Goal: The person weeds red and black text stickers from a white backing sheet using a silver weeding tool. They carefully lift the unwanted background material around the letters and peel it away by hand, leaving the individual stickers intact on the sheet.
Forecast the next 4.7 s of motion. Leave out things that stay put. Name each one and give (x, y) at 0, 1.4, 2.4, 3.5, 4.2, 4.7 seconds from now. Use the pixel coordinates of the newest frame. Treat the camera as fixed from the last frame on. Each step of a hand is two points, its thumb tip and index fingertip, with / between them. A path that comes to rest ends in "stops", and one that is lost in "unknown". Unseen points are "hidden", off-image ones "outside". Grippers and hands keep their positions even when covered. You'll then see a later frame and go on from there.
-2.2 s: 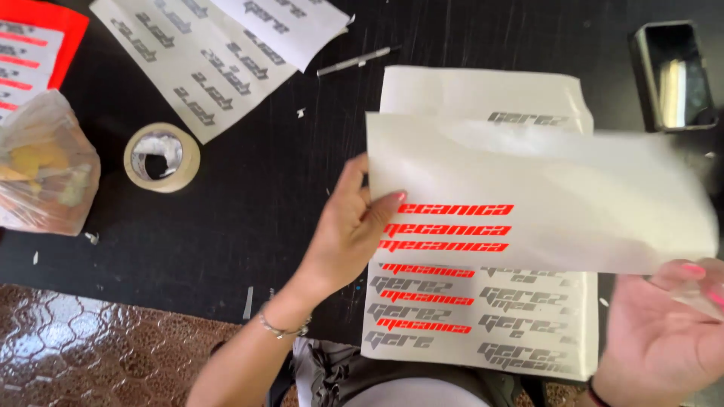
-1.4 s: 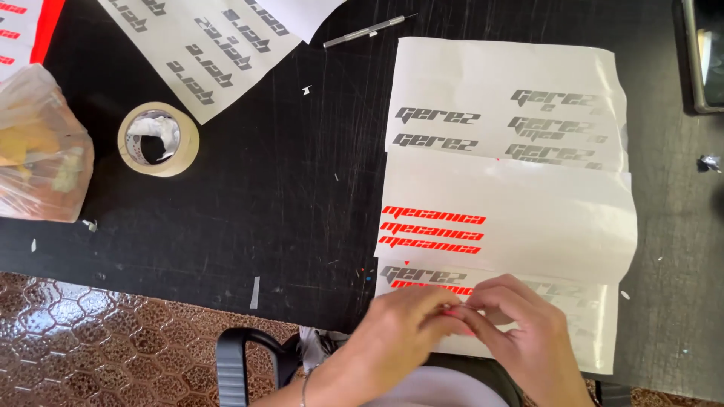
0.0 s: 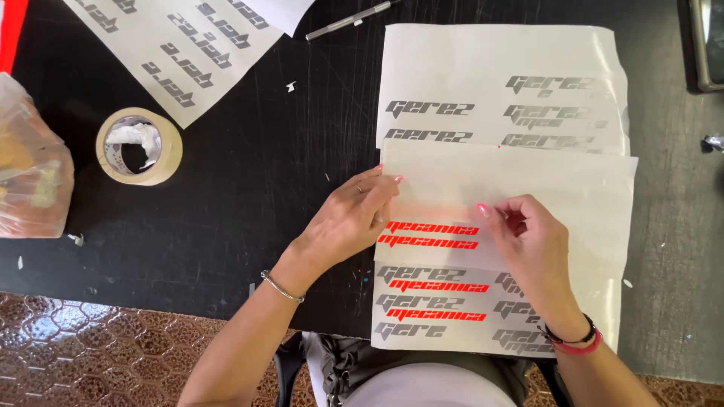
strip of translucent transfer tape: (436, 211) (426, 210) (459, 215) (390, 212) stops
left hand: (384, 193)/(400, 189) (370, 193)/(383, 203) (454, 265)/(481, 204) (365, 223)/(364, 204) (366, 203)/(357, 206) (363, 206)/(357, 208)
right hand: (481, 206)/(496, 218) (528, 248)/(466, 211) (543, 256)/(484, 218) (420, 240)/(393, 229) (420, 235)/(394, 224) (422, 232)/(395, 225)

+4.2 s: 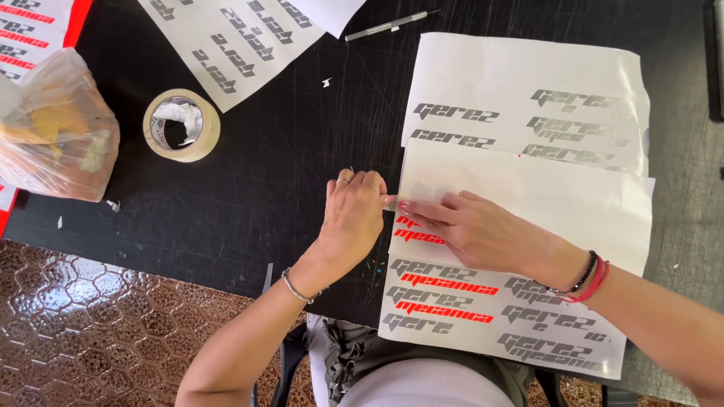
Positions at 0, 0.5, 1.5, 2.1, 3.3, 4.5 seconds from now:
strip of translucent transfer tape: (409, 206) (408, 206) (439, 213) (422, 208) (454, 222) (573, 235)
red "mecanica" text sticker: (453, 212) (453, 212) (453, 212) hidden (455, 221) (569, 235)
left hand: (388, 199)/(379, 201) (384, 202)/(379, 203) (396, 202)/(389, 207) (391, 205)/(391, 212) (403, 218)/(398, 231) (400, 186)/(384, 182)
right hand: (439, 232)/(414, 220) (442, 228)/(416, 220) (493, 227)/(472, 225) (462, 223)/(424, 219) (527, 242)/(498, 236) (631, 252)/(632, 237)

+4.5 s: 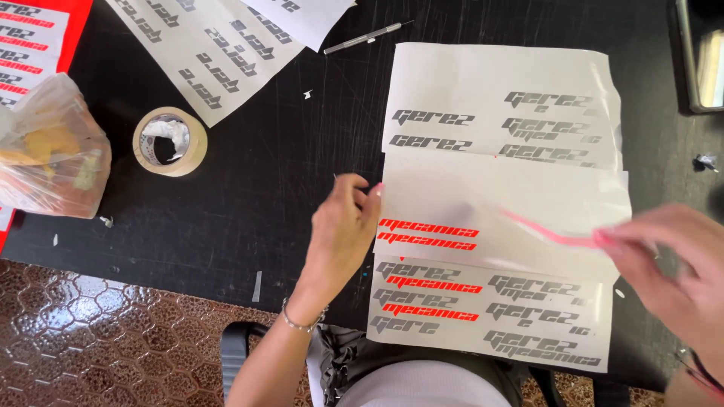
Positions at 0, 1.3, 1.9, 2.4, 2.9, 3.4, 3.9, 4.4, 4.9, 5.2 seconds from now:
small white backing sheet with red lettering: (501, 217) (209, 138) stops
strip of translucent transfer tape: (549, 232) (457, 229) (456, 135) (452, 144) stops
red "mecanica" text sticker: (545, 232) (460, 229) (456, 138) (453, 149) stops
left hand: (380, 192)/(367, 188) (448, 234)/(448, 201) (396, 127)/(372, 154) (400, 135)/(389, 144) stops
right hand: (603, 246)/(603, 231) (497, 250)/(508, 223) (512, 141)/(521, 144) (505, 153)/(513, 165) (502, 156)/(512, 168) stops

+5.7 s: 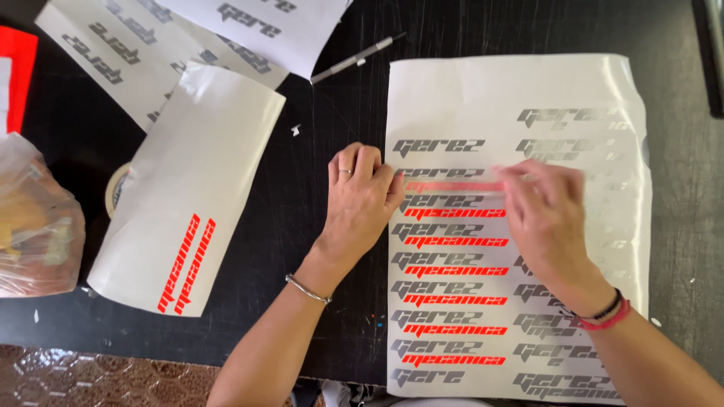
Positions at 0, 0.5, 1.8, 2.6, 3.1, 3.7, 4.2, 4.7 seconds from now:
strip of translucent transfer tape: (455, 185) (451, 186) (463, 187) (463, 187) (463, 187) (478, 185) (484, 187) (486, 187)
red "mecanica" text sticker: (455, 187) (431, 192) (464, 191) stops
left hand: (398, 172)/(385, 183) (397, 170)/(386, 177) (394, 174)/(385, 183) (394, 172)/(386, 181) (399, 177)/(387, 186) (414, 200)/(405, 187) (418, 213)/(407, 175) (419, 225)/(403, 181)
right hand: (514, 179)/(497, 172) (512, 213)/(496, 183) (437, 223)/(435, 188) (456, 212)/(462, 185) (415, 211)/(409, 178) (421, 190)/(414, 182) (433, 186)/(422, 181) (433, 189)/(428, 185)

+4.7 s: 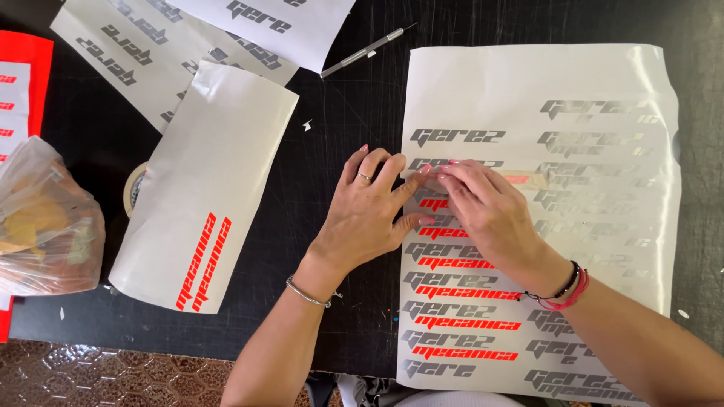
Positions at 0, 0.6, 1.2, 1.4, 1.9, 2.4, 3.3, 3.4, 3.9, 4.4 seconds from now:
strip of translucent transfer tape: (506, 179) (473, 179) (469, 177) (447, 182) (452, 181) (454, 185) (470, 184) (470, 183) (472, 182) (482, 186)
left hand: (436, 218)/(418, 175) (438, 218)/(424, 174) (432, 209)/(429, 174) (431, 208)/(423, 172) (432, 210)/(434, 172) (432, 212)/(435, 174) (429, 206)/(445, 178) (427, 206)/(445, 176) (451, 221)/(456, 173) (448, 219)/(452, 176)
right hand: (449, 182)/(444, 178) (463, 172)/(456, 147) (438, 175)/(447, 169) (441, 177)/(449, 173) (445, 190)/(461, 206) (450, 196)/(464, 206) (471, 197)/(490, 206) (473, 198)/(492, 207) (470, 191)/(486, 202) (494, 197)/(508, 205)

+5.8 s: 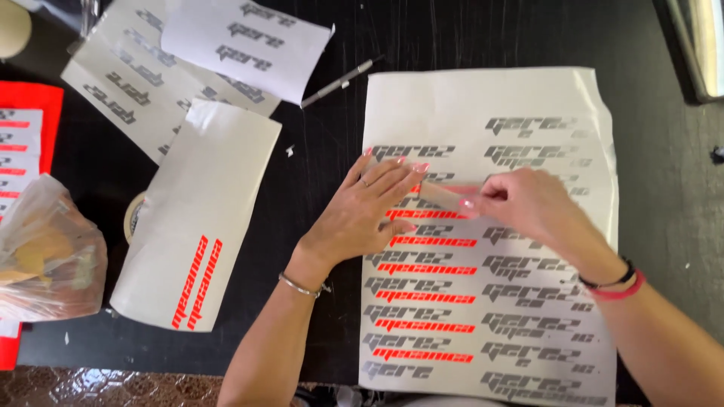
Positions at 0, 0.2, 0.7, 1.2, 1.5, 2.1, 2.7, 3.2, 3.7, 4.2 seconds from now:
strip of translucent transfer tape: (447, 197) (454, 194) (459, 197) (463, 197) (470, 198) (478, 201) (481, 203) (488, 206) (499, 206) (510, 206)
left hand: (418, 225)/(426, 171) (413, 217)/(430, 184) (410, 213)/(425, 186) (427, 227)/(428, 182) (429, 226)/(428, 182) (436, 228)/(442, 183) (442, 235)/(450, 187) (443, 232)/(450, 191) (456, 240)/(461, 187) (451, 233)/(460, 187)
right hand: (461, 208)/(483, 221) (467, 200)/(489, 220) (480, 204)/(503, 223) (484, 205)/(509, 224) (495, 211)/(514, 230) (512, 213)/(530, 234) (512, 210)/(530, 232) (529, 215)/(543, 237) (534, 214)/(552, 232) (558, 216)/(572, 238)

